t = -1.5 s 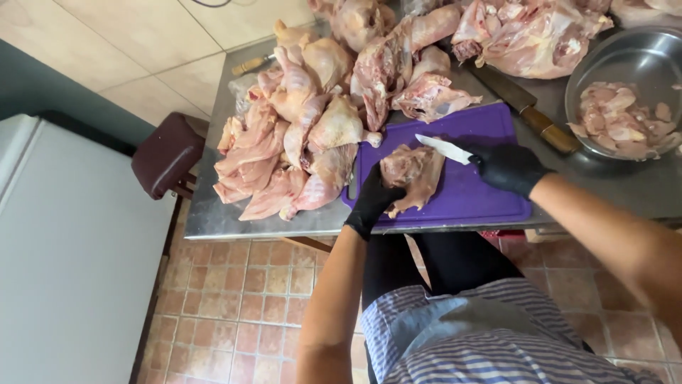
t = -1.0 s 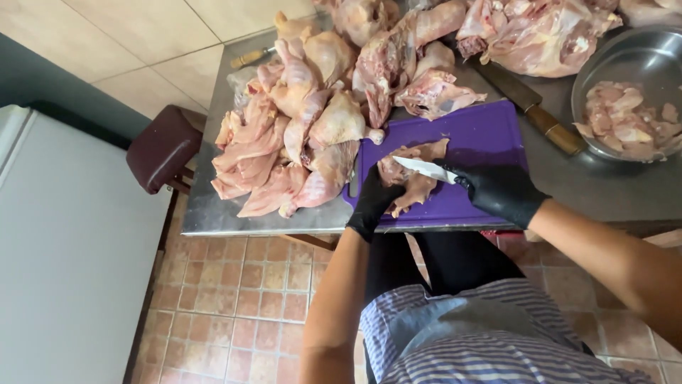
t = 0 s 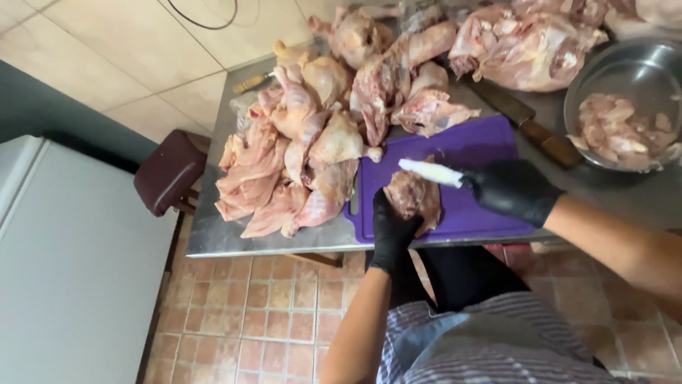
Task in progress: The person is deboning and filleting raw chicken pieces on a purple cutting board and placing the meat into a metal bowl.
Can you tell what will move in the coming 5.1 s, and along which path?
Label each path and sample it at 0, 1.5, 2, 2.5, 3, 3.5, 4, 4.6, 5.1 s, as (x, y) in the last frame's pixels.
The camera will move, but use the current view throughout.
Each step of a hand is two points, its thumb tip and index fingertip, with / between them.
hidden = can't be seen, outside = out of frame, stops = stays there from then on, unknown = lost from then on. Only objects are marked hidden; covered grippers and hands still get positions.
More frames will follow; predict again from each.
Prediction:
white-handled knife: (450, 177) (474, 167) (470, 162) (460, 163) (451, 173) (466, 180) (452, 178) (461, 166) (434, 171)
bony chicken breast carcass: (413, 195) (419, 178) (419, 181) (414, 187) (411, 188) (416, 187) (403, 203) (414, 192) (409, 191)
left hand: (422, 212)/(388, 187) (410, 178)/(409, 158) (407, 183)/(408, 170) (399, 189)/(402, 176) (401, 190)/(402, 177) (400, 191)/(402, 178) (391, 203)/(392, 192) (404, 196)/(401, 181) (404, 197)/(399, 178)
right hand: (471, 171)/(468, 171) (496, 180)/(472, 161) (495, 175)/(460, 151) (481, 173)/(464, 164) (475, 190)/(445, 166) (493, 195)/(460, 165) (486, 196)/(453, 167) (503, 188)/(462, 163) (463, 186)/(434, 172)

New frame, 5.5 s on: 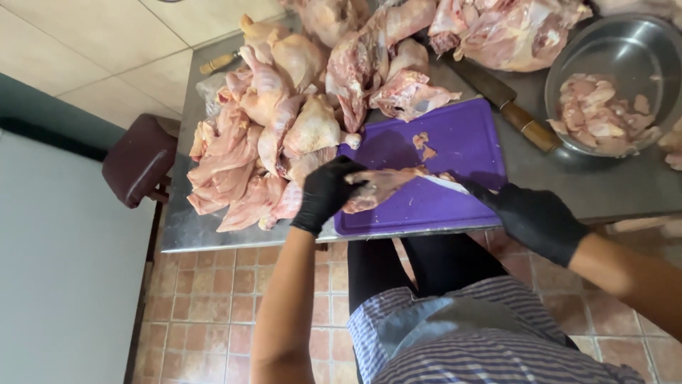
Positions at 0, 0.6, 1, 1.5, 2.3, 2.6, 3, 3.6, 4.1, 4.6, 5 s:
white-handled knife: (458, 187) (471, 191) (429, 182) (450, 166) (459, 142) (509, 120) (665, 166) (619, 193) (463, 183) (455, 176) (453, 188)
bony chicken breast carcass: (377, 187) (385, 169) (391, 189) (359, 185) (356, 166) (356, 166) (356, 166) (356, 166) (438, 168) stops
bunch of small chicken trimmings: (423, 145) (423, 145) (423, 145) (423, 145) (436, 137) (480, 108) (625, 138) hidden hidden hidden hidden
left hand: (355, 175)/(363, 171) (356, 181)/(374, 167) (373, 199)/(377, 187) (333, 186)/(345, 168) (427, 137)/(436, 119) (457, 130)/(484, 92) (573, 181)/(621, 143) (339, 152)/(328, 145) (425, 154)/(418, 139) (438, 168)/(426, 144) (439, 162)/(419, 150)
right hand: (503, 222)/(458, 178) (493, 223)/(463, 178) (459, 191)/(415, 172) (480, 185)/(451, 159) (467, 143)/(453, 134) (528, 129)/(519, 104) (671, 170)/(672, 183) (615, 213)/(599, 194) (515, 192)/(465, 183) (508, 164)/(450, 178) (497, 201)/(451, 190)

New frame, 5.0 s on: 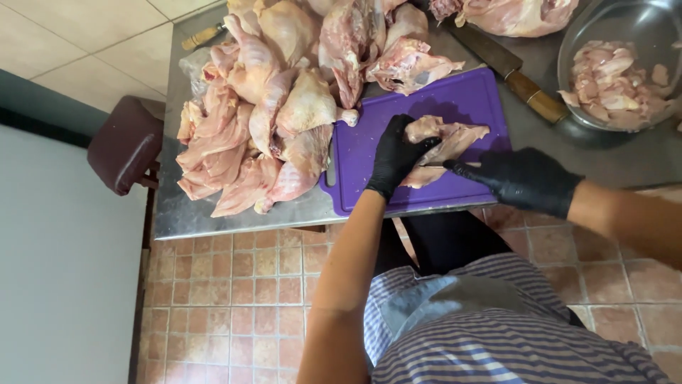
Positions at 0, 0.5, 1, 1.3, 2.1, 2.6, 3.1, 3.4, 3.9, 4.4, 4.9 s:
white-handled knife: (452, 165) (450, 198) (460, 191) (512, 171) (656, 185) (446, 174) (441, 156) (438, 150) (462, 135) (453, 152) (456, 161)
bony chicken breast carcass: (439, 146) (435, 139) (436, 96) (443, 95) (398, 126) (410, 144) (401, 148) (405, 150) (382, 171) (389, 171) (396, 178)
strip of chicken meat: hidden (424, 181) (435, 161) (486, 123) hidden hidden hidden hidden hidden hidden hidden
left hand: (438, 139)/(416, 127) (430, 132)/(405, 126) (430, 116)/(405, 117) (409, 129)/(398, 120) (406, 149)/(361, 114) (422, 160)/(380, 139) (406, 167)/(370, 137) (413, 163)/(372, 136) (377, 174)/(349, 143) (388, 183)/(358, 157) (402, 193)/(363, 168)
right hand: (497, 178)/(450, 168) (459, 211)/(445, 192) (470, 194)/(456, 180) (526, 175)/(505, 161) (657, 217)/(660, 180) (459, 182)/(452, 170) (454, 167)/(452, 160) (448, 161)/(450, 163) (463, 147)/(463, 148) (464, 165)/(457, 161) (466, 169)/(462, 165)

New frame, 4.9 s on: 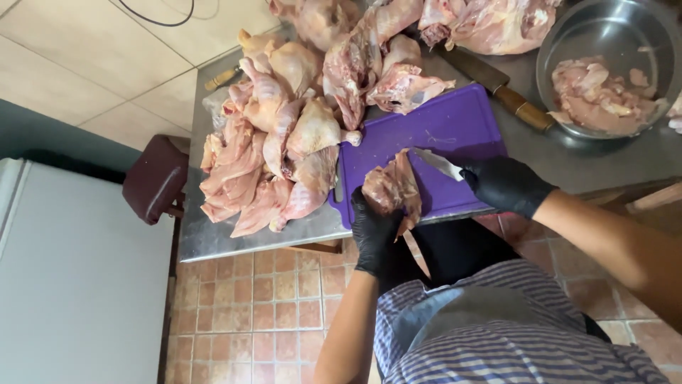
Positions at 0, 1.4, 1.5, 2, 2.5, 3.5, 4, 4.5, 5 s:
white-handled knife: (452, 171) (585, 200) (534, 194) (467, 188) (411, 178) (384, 169) (392, 171) (521, 192) (638, 132)
bony chicken breast carcass: (393, 189) (401, 148) (411, 144) (411, 143) (409, 142) (410, 142) stops
small bit of chicken meat: hidden hidden hidden hidden hidden (382, 170) (383, 180) (461, 143) (562, 96)
left hand: (403, 204)/(366, 183) (390, 177)/(374, 131) (401, 165)/(387, 120) (390, 171)/(379, 166) (384, 172)/(378, 168) (388, 168)/(380, 166) (385, 183)/(376, 178) (434, 161)/(427, 156) (550, 87)/(553, 92)
right hand: (461, 178)/(458, 175) (605, 231)/(598, 202) (562, 225)/(554, 191) (488, 209)/(479, 183) (434, 200)/(416, 185) (412, 193)/(400, 178) (417, 187)/(397, 176) (548, 220)/(530, 184) (657, 149)/(647, 118)

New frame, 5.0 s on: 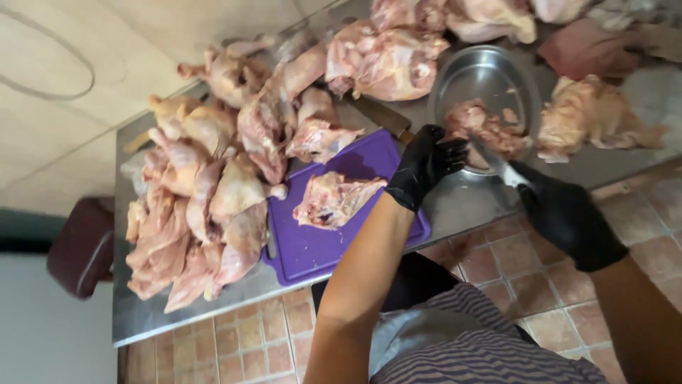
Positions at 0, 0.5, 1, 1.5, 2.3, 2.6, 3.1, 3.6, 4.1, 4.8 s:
white-handled knife: (507, 173) (430, 201) (369, 213) (377, 204) (359, 217) (373, 197) (371, 202) (389, 221) (378, 213) (499, 183)
bony chicken breast carcass: (334, 199) (345, 195) (327, 198) (320, 216) (320, 222) (321, 220) (319, 226) (285, 199) (285, 207) (285, 207)
small chicken scrap: hidden hidden hidden hidden hidden (342, 183) (338, 189) (348, 208) (350, 200) hidden
left hand: (441, 132)/(444, 136) (335, 215)/(302, 178) (314, 213)/(306, 196) (301, 225)/(302, 215) (304, 222)/(301, 216) (304, 224)/(300, 217) (301, 228)/(295, 220) (301, 226)/(281, 197) (345, 174)/(363, 157) (350, 185)/(354, 150)
right hand: (522, 187)/(512, 160) (451, 224)/(442, 193) (386, 227)/(365, 199) (391, 208)/(370, 194) (379, 224)/(364, 207) (382, 207)/(388, 203) (383, 204)/(382, 198) (419, 231)/(396, 216) (408, 230)/(382, 206) (514, 194)/(504, 193)

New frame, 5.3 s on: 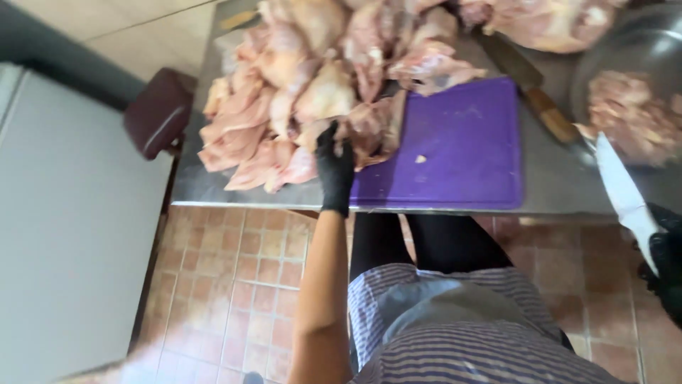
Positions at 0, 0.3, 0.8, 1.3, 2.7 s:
white-handled knife: (636, 217) (519, 190) (439, 175) (420, 143) (659, 192)
bony chicken breast carcass: (374, 130) (380, 125) (389, 139) (387, 141) (365, 151)
left hand: (346, 139)/(336, 122) (382, 147)/(355, 108) (399, 158)/(359, 124) (399, 157)/(361, 124) (379, 168)/(335, 140)
right hand: (613, 228)/(600, 209) (539, 215)/(533, 180) (447, 185)/(443, 168) (443, 162)/(424, 135) (658, 225)/outside

